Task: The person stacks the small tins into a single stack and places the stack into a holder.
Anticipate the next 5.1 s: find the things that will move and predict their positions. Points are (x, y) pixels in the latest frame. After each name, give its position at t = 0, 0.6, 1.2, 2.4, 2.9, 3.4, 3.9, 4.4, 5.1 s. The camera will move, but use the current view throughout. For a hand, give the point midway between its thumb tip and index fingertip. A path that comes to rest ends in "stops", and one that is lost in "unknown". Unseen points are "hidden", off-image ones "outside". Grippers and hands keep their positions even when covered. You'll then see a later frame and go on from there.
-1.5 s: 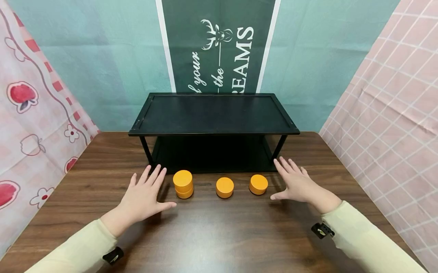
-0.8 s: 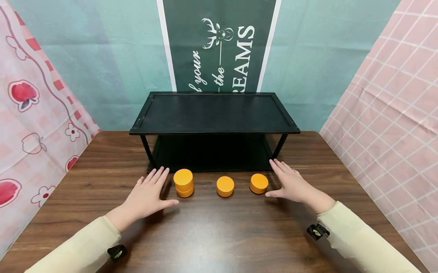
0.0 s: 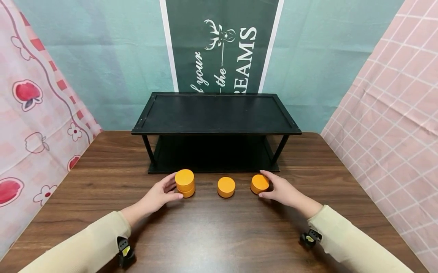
round orange tin: (260, 184) (261, 180) (261, 170) (247, 166) (236, 164) (226, 164) (213, 165) (202, 167) (187, 171)
right hand: (265, 184) (267, 179) (266, 170) (251, 165) (240, 164) (229, 164) (217, 165) (204, 167) (190, 171)

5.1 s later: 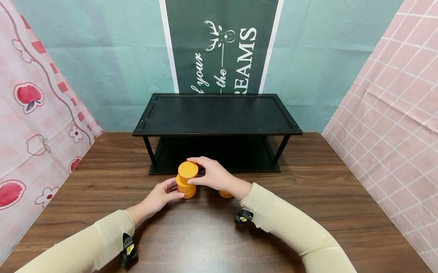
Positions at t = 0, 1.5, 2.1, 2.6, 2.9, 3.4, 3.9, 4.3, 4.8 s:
round orange tin: (226, 193) (226, 193) (227, 187) (227, 176) (226, 167) (224, 158) (218, 158) (203, 158) (188, 162)
right hand: (191, 172) (228, 175) (232, 189) (231, 179) (230, 168) (229, 158) (222, 158) (206, 159) (192, 161)

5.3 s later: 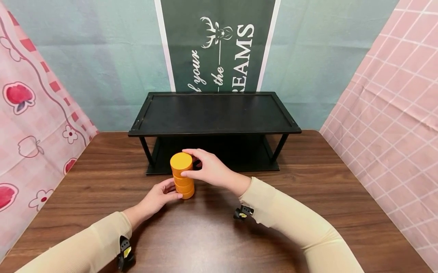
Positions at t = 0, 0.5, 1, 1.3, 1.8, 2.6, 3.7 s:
round orange tin: (185, 193) (185, 193) (188, 193) (194, 192) (209, 188) (223, 182) hidden
round orange tin: (184, 187) (184, 187) (187, 186) (194, 185) (209, 180) (223, 174) hidden
round orange tin: (183, 179) (183, 179) (187, 177) (194, 176) (210, 172) (227, 165) hidden
round orange tin: (181, 165) (181, 164) (185, 164) (193, 162) (209, 157) (226, 148) hidden
left hand: (185, 188) (185, 188) (189, 187) (196, 185) (211, 181) (225, 174) unknown
right hand: (185, 164) (194, 176) (194, 189) (199, 187) (215, 183) (229, 177) unknown

